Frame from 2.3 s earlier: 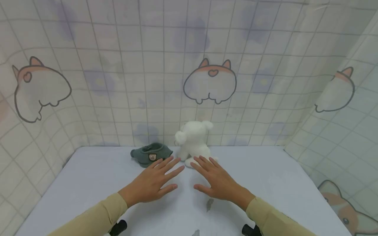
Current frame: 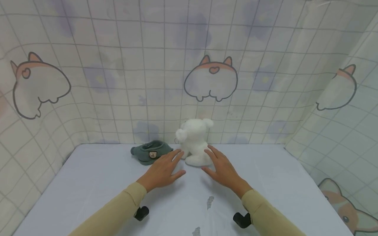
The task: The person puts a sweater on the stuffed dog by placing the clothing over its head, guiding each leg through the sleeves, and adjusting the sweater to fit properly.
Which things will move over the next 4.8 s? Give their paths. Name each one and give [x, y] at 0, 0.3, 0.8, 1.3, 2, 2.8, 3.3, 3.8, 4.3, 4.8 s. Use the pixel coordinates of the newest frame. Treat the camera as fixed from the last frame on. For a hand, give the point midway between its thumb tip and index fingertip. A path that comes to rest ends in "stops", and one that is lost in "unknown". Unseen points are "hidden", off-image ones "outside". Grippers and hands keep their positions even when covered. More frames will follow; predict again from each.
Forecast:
white stuffed dog: [196, 141] [196, 141] [196, 141] [196, 141] [195, 140] [200, 141] [207, 144] [205, 145] [201, 147] [197, 144]
left hand: [184, 160] [184, 159] [185, 156] [187, 153] [187, 152] [186, 146] [183, 143] stops
right hand: [202, 157] [203, 155] [203, 152] [202, 150] [200, 147] [206, 147] [209, 149] [205, 154] [202, 155] [203, 148]

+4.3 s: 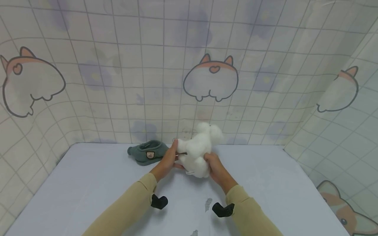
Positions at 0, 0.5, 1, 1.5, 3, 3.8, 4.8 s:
left hand: [182, 141] [182, 143] [183, 143] [187, 148] [187, 151] [181, 155] [161, 153]
right hand: [201, 155] [202, 149] [201, 146] [201, 149] [204, 151] [202, 162] [169, 161]

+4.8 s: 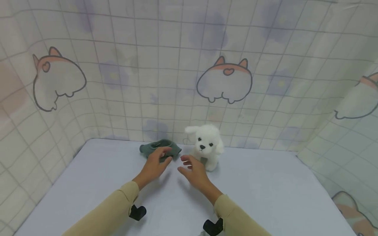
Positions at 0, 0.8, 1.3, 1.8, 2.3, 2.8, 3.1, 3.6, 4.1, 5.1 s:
small green sweater: [161, 147] [164, 151] [163, 151] [160, 163] [160, 166] [161, 165] [163, 164] [174, 161] [187, 161] [205, 150]
left hand: [172, 152] [159, 142] [155, 142] [156, 148] [156, 158] [156, 155] [158, 154] [167, 154] [178, 154] [197, 146]
right hand: [180, 161] [175, 150] [174, 147] [172, 149] [170, 154] [166, 152] [168, 153] [177, 155] [191, 155] [213, 147]

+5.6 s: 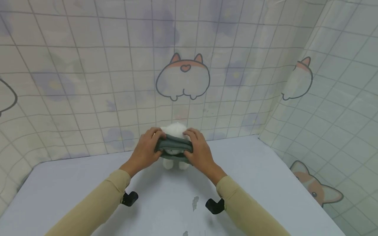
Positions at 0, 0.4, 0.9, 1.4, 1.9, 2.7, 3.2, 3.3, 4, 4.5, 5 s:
white stuffed dog: [175, 136] [173, 146] [175, 150] [174, 151] [174, 148] [174, 147] [174, 145] [174, 145] [174, 145] [174, 148] [174, 150]
small green sweater: [174, 147] [173, 148] [175, 155] [175, 161] [177, 160] [175, 161] [174, 158] [174, 158] [175, 159] [175, 163] [176, 167]
left hand: [164, 142] [166, 138] [168, 140] [167, 141] [167, 144] [166, 145] [164, 143] [164, 143] [164, 147] [166, 151] [166, 152]
right hand: [184, 140] [181, 138] [184, 140] [183, 141] [185, 143] [184, 147] [184, 143] [185, 142] [184, 146] [183, 152] [185, 153]

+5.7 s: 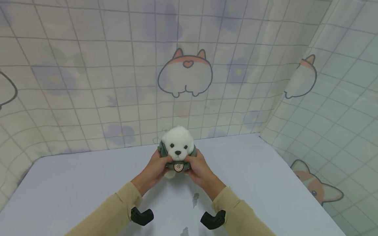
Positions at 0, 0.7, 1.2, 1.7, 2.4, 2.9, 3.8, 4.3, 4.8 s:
white stuffed dog: [178, 150] [179, 153] [180, 154] [179, 154] [176, 153] [174, 150] [180, 165] stops
small green sweater: [178, 165] [178, 164] [178, 165] [177, 165] [172, 162] [169, 156] [174, 163] stops
left hand: [171, 151] [163, 147] [162, 152] [161, 153] [168, 161] [160, 159] [162, 148] stops
right hand: [185, 152] [195, 147] [193, 152] [188, 132] [175, 132] [181, 130] [197, 157] [196, 144] [182, 136]

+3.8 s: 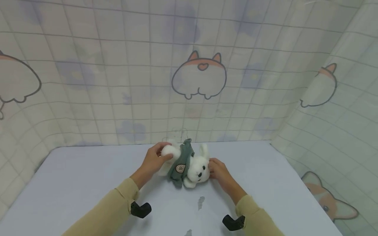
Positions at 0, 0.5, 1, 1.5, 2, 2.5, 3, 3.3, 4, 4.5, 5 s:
white stuffed dog: [188, 167] [188, 167] [187, 167] [186, 168] [184, 170] [183, 172] stops
small green sweater: [182, 165] [182, 165] [182, 165] [181, 167] [179, 169] [177, 168] [176, 168] [175, 169] [171, 171] [172, 172] [171, 175]
left hand: [172, 148] [173, 149] [172, 150] [172, 150] [167, 152] [169, 152] [176, 147] [178, 148] [163, 158] [165, 146] [176, 156]
right hand: [206, 159] [205, 147] [192, 138] [190, 145] [184, 151] [180, 152] [181, 150] [181, 150] [182, 148] [182, 151] [179, 152]

